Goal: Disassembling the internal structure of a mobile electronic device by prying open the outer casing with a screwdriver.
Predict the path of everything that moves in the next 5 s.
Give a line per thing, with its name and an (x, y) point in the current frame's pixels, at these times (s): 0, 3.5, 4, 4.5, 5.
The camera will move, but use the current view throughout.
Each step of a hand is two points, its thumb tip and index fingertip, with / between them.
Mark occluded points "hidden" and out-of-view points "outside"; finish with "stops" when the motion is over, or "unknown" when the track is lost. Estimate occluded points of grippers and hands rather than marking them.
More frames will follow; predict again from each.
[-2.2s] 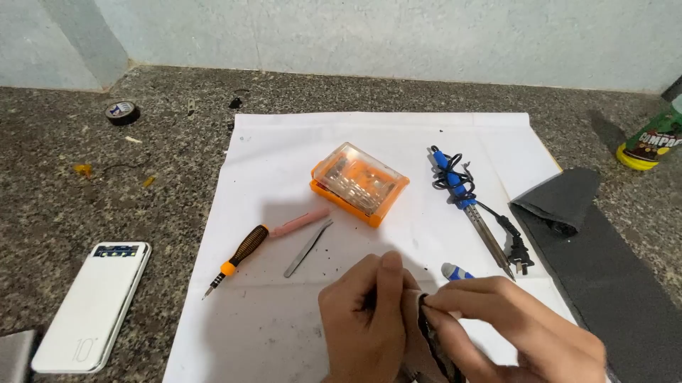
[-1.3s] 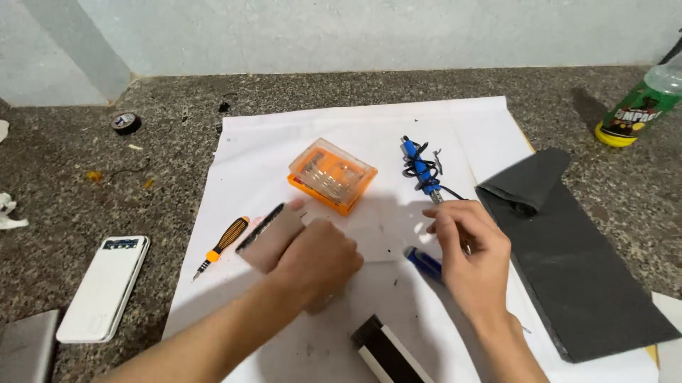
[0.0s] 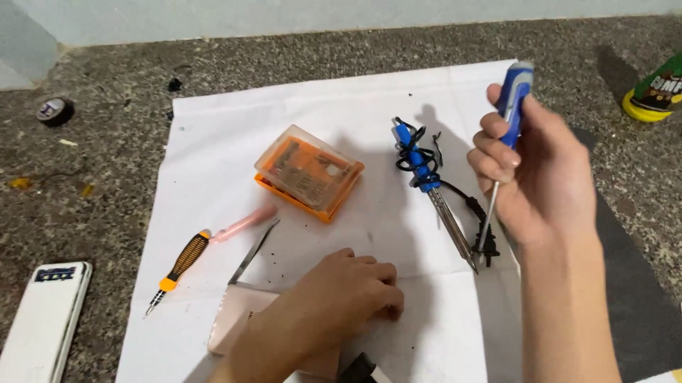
blue and grey screwdriver: (507, 133) hidden hidden (578, 258) (495, 240)
tiny screw: hidden hidden (420, 305) (383, 257) (370, 285)
left hand: (378, 313)/(387, 321) (411, 277)/(403, 295) (410, 282)/(402, 298) (367, 248)/(371, 259) (367, 242)/(366, 249)

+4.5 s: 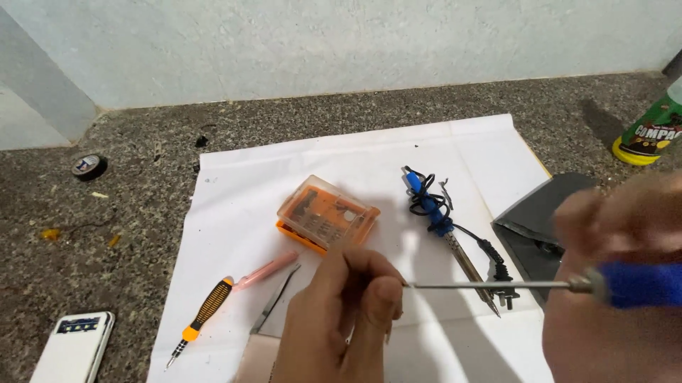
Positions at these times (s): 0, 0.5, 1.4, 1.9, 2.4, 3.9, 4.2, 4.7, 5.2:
pink metal power bank casing: (260, 362) (260, 362) outside (317, 355) (321, 369) outside outside outside outside
blue and grey screwdriver: (602, 285) (517, 272) (520, 276) (467, 315) (480, 372) (467, 377) stops
tiny screw: (408, 285) (394, 317) (380, 351) (380, 351) (380, 351) hidden hidden hidden hidden
left hand: (392, 277)/(395, 289) (389, 272)/(388, 280) outside/(363, 326) outside/(328, 305) outside/(333, 315) outside/(357, 334) outside/(360, 341) outside/(370, 354) outside/(370, 346)
right hand: outside/(665, 249) (572, 247)/(519, 258) (532, 239)/(499, 267) (452, 260)/(441, 298) (445, 306)/(450, 277) (387, 357)/(390, 374) (380, 354)/(383, 377) (384, 360)/(391, 380) (389, 370)/(390, 377)

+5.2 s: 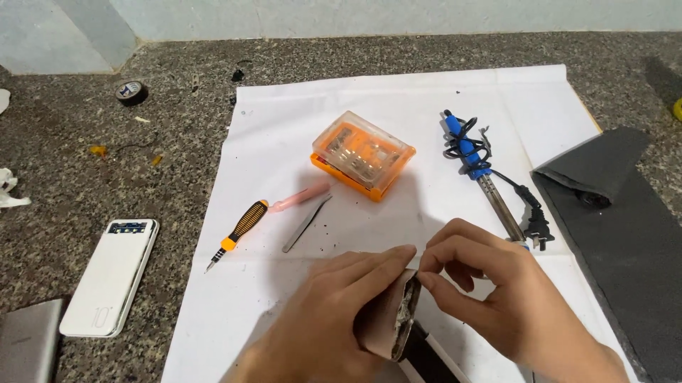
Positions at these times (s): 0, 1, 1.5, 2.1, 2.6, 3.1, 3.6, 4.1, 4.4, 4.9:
pink metal power bank casing: (386, 317) (392, 316) (387, 312) (384, 309) (382, 306) (383, 307) (384, 309) (363, 290) (373, 300) (378, 305)
left hand: (410, 354)/(410, 251) (411, 357)/(412, 251) (400, 354)/(407, 247) (399, 345)/(404, 243) (401, 345)/(402, 240) (405, 338)/(403, 241) (399, 347)/(404, 242) (378, 315)/(388, 232) (377, 307)/(399, 237) (389, 319)/(401, 241)
right hand: (425, 277)/(426, 283) (428, 281)/(430, 282) (427, 277)/(422, 272) (427, 277)/(420, 266) (427, 275)/(421, 263) (428, 271)/(421, 259) (429, 267)/(420, 258) (451, 281)/(453, 286) (431, 279)/(427, 280) (433, 281)/(434, 287)

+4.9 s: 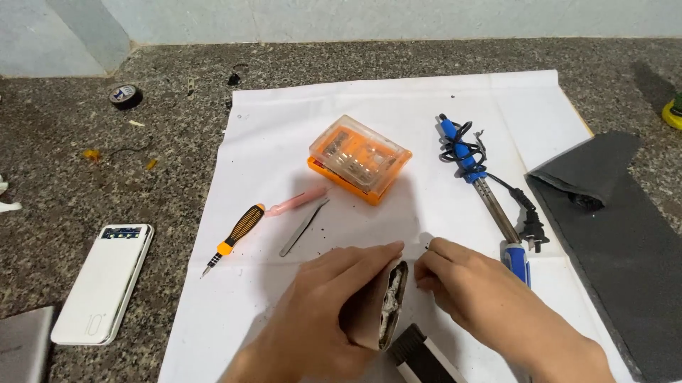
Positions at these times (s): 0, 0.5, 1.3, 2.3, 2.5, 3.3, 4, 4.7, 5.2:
pink metal power bank casing: (375, 309) (393, 310) stops
left hand: (385, 322)/(397, 244) (392, 321)/(408, 244) stops
right hand: (429, 284)/(430, 289) (439, 259)/(437, 264) (432, 259)/(424, 261) stops

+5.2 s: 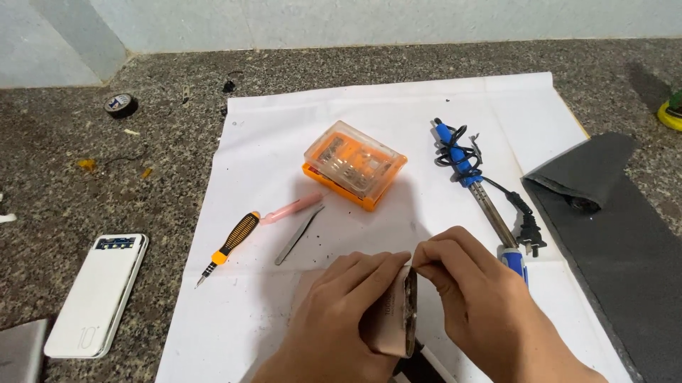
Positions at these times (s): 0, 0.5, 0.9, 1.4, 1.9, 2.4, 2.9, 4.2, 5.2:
pink metal power bank casing: (390, 314) (388, 314) (388, 315) (388, 315) (379, 314) (374, 321) stops
tiny screw: hidden (412, 265) (415, 265) (419, 261) (414, 266) (409, 279) hidden hidden hidden
left hand: (393, 326)/(404, 254) (392, 328)/(404, 253) (391, 330)/(404, 254) (393, 325)/(404, 253) (388, 324)/(396, 252) (416, 345)/(392, 254) (397, 333)/(395, 258) (392, 328)/(395, 254) (411, 337)/(395, 255)
right hand: (427, 267)/(418, 266) (431, 262)/(420, 263) (429, 263)/(423, 265) (431, 258)/(428, 273) (429, 263)/(424, 272) (424, 270)/(419, 284) (419, 269)/(413, 280) (415, 271)/(411, 279) (407, 277)/(409, 280)

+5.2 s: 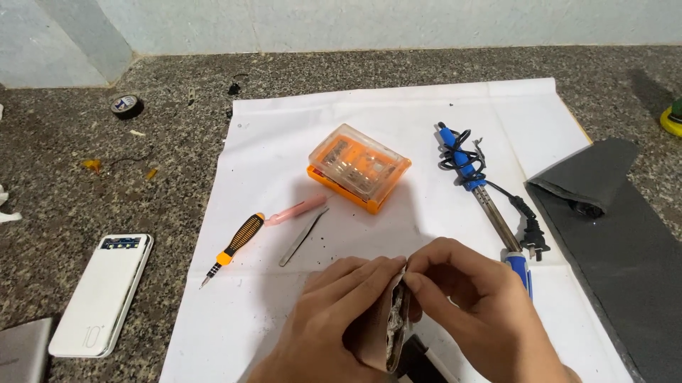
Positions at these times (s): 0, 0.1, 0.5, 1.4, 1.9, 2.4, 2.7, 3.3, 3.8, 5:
left hand: (415, 339)/(400, 258) (419, 345)/(399, 257) (419, 346)/(397, 257) (406, 316)/(407, 267) (396, 303)/(400, 270) (412, 292)/(413, 267) (417, 297)/(415, 264) (413, 297)/(408, 257) (420, 313)/(413, 272) (423, 319)/(412, 267)
right hand: (411, 280)/(412, 283) (411, 279)/(411, 282) (409, 281)/(404, 283) (410, 281)/(390, 277) (407, 283)/(386, 274) (407, 285)/(384, 277) (405, 284)/(382, 275) (407, 281)/(380, 273) (408, 283)/(382, 270) (408, 284)/(384, 267)

